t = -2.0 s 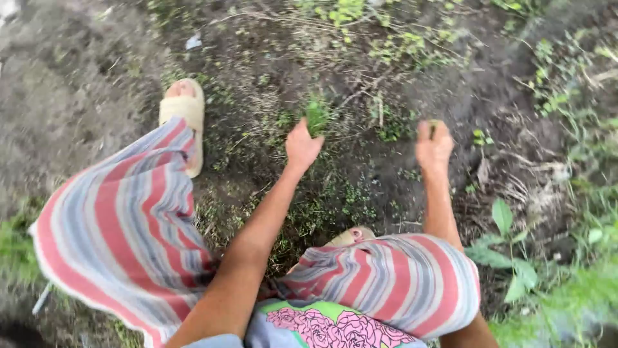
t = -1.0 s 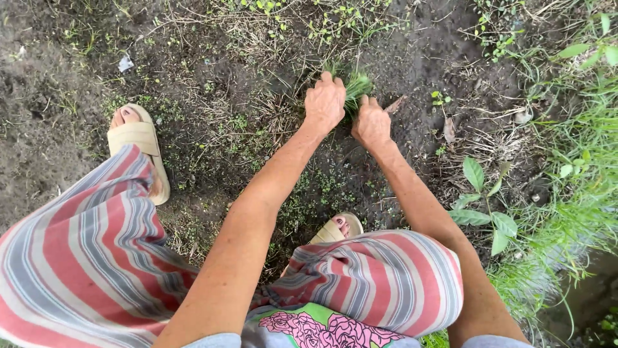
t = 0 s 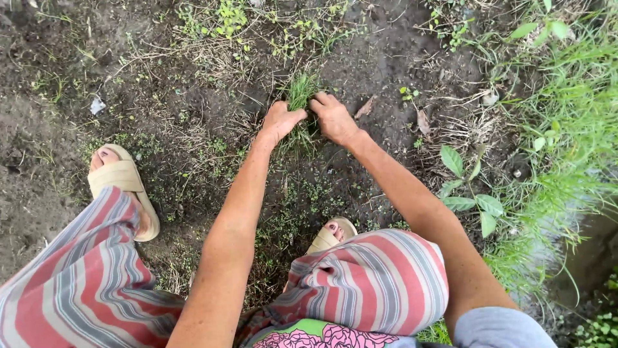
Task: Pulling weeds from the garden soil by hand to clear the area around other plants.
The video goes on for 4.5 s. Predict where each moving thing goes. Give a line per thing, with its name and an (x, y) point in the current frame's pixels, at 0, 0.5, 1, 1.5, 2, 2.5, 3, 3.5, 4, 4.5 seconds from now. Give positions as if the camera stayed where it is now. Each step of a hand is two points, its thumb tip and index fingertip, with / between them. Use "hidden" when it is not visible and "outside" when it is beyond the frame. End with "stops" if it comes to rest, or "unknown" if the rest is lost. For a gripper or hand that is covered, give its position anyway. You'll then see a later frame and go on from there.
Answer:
bunch of green grass: (300, 97) (298, 107) (297, 139) (325, 158) (342, 175) (319, 147) (276, 156) (232, 156) (238, 133) (263, 148)
small yellow-green seedling: (408, 94) (408, 94) (408, 94) (404, 96) (360, 120) hidden hidden hidden hidden hidden
left hand: (308, 119)/(300, 121) (308, 133)/(293, 123) (325, 159)/(290, 143) (337, 184)/(330, 172) (331, 192)/(328, 176) (306, 175)/(299, 155) (268, 187)/(250, 174) (244, 182)/(223, 172) (247, 166)/(217, 158) (272, 183)/(257, 163)
right hand: (316, 112)/(313, 111) (315, 132)/(314, 133) (321, 139)/(309, 139) (396, 103)/(411, 94) (354, 126)/(361, 123) (316, 150)/(315, 143) (280, 189)/(279, 175) (280, 179)/(261, 167) (339, 85)/(329, 105) (310, 190)/(301, 207)

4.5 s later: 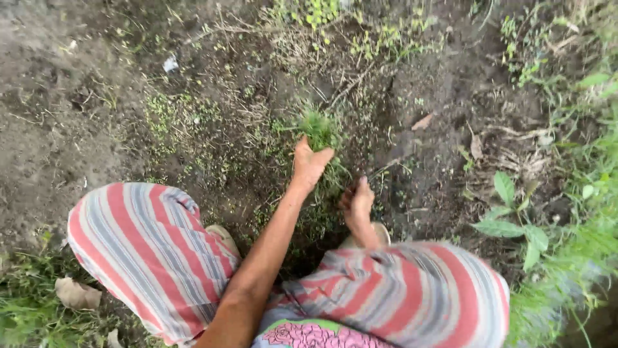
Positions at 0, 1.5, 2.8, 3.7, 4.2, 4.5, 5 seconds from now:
bunch of green grass: (318, 130) (45, 289) (45, 289) (45, 289) (45, 289) (45, 289) hidden
bunch of small-leaved weeds: hidden hidden hidden (326, 1) (326, 1) (326, 8) outside
left hand: (339, 157)/(324, 137) (28, 294)/outside (61, 202)/(25, 187) (333, 37)/(335, 39) (336, 31)/(337, 31) (345, 31)/(341, 39) (339, 21)/(349, 32)
right hand: (366, 176)/(355, 190) outside unknown

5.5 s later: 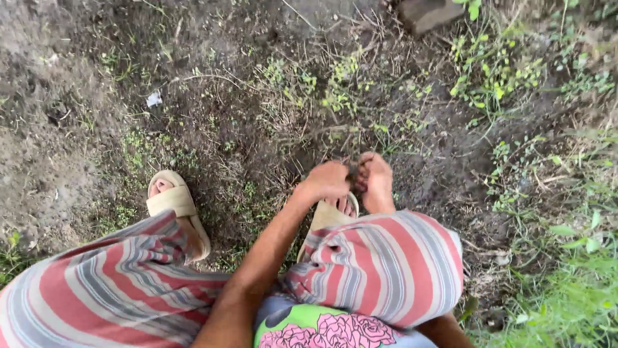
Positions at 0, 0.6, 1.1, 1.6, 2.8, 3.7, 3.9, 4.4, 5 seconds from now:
bunch of small-leaved weeds: (357, 174) (359, 162) (351, 118) (382, 170) (341, 108) (368, 140) (368, 142) (363, 104) (328, 90)
left hand: (346, 190)/(343, 190) (325, 131)/(327, 120) (339, 146)/(341, 145) (362, 171)/(354, 178) (330, 128)/(331, 131) (355, 72)/(364, 82) (331, 63)/(345, 76) (305, 116)/(308, 116) (308, 99)/(297, 75)
right hand: (364, 164)/(361, 162) (367, 144)/(360, 141) (355, 114)/(347, 110) (394, 154)/(389, 155) (351, 101)/(344, 107) (377, 126)/(364, 131) (371, 136)/(360, 141) (357, 106)/(358, 102) (327, 94)/(327, 101)

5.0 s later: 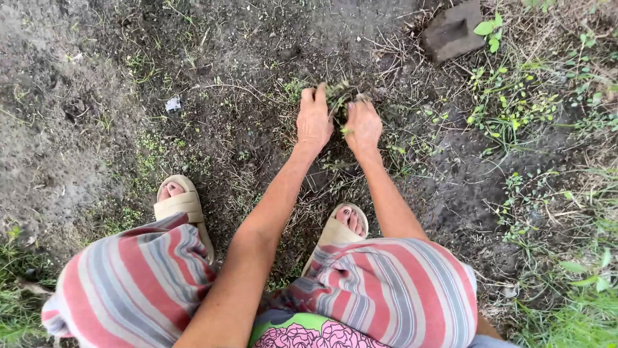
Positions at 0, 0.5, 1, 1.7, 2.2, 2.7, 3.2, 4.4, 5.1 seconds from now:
bunch of small-leaved weeds: (351, 102) (348, 164) (355, 115) (402, 208) (509, 238) (433, 197) (434, 207) (392, 148) (395, 156)
left hand: (330, 110)/(321, 86) (346, 109)/(344, 112) (344, 138)/(347, 139) (381, 229)/(378, 226) (378, 136)/(386, 130) (402, 185)/(409, 172) (381, 173)/(380, 186) (384, 168)/(379, 169) (383, 155)/(380, 162)
right hand: (350, 106)/(349, 113) (349, 156)/(340, 165) (363, 107)/(353, 108) (415, 190)/(404, 196) (524, 215)/(507, 223) (445, 185)/(433, 185) (447, 196)/(436, 196) (387, 142)/(393, 140) (392, 156)/(392, 163)

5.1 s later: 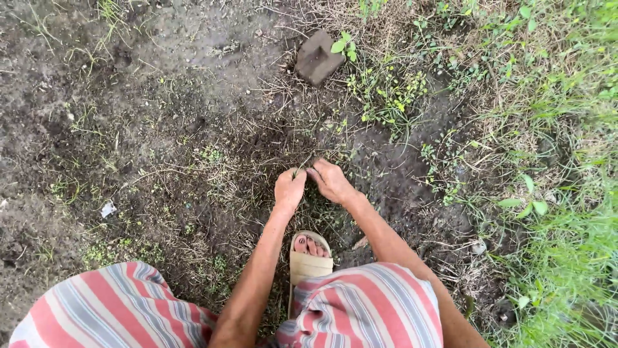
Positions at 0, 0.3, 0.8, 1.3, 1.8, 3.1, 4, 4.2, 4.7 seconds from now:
bunch of small-leaved weeds: (313, 170) (315, 194) (409, 189) (379, 197) (354, 158) (307, 155) (420, 164) (381, 124) (354, 113)
left hand: (304, 174)/(306, 180) (302, 183)/(307, 182) (302, 159)/(298, 134) (312, 139)/(318, 143) (287, 171)/(296, 175) (298, 153)/(297, 153) (322, 134)/(317, 120) (312, 126)/(312, 135) (320, 137)/(306, 119)
right hand: (309, 171)/(315, 177) (309, 188)/(313, 193) (429, 168)/(417, 178) (395, 181)/(382, 189) (345, 167)/(356, 167) (307, 158)/(309, 152) (421, 144)/(419, 154) (363, 131)/(369, 129) (344, 116)/(346, 121)

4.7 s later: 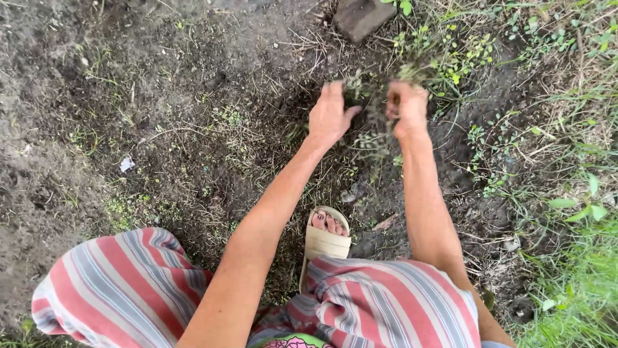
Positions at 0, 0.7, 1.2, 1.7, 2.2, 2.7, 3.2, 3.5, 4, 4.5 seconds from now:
bunch of small-leaved weeds: (401, 87) (391, 73) (330, 103) (283, 107) (321, 123) (329, 180) (363, 107) (334, 96) (341, 40) outside
left hand: (357, 111)/(343, 89) (308, 97)/(319, 101) (203, 147)/(214, 150) (240, 129)/(232, 127) (243, 138)/(214, 128) (285, 168)/(292, 160) (382, 114)/(364, 108) (352, 106)/(343, 96) (369, 51)/(328, 42) outside
right hand: (388, 90)/(390, 96) (374, 80)/(377, 84) (319, 113)/(323, 108) (281, 115)/(290, 119) (315, 141)/(315, 141) (333, 188)/(339, 174) (380, 159)/(397, 107) (464, 103)/(481, 90) (457, 111)/(451, 122) (521, 130)/(512, 128)

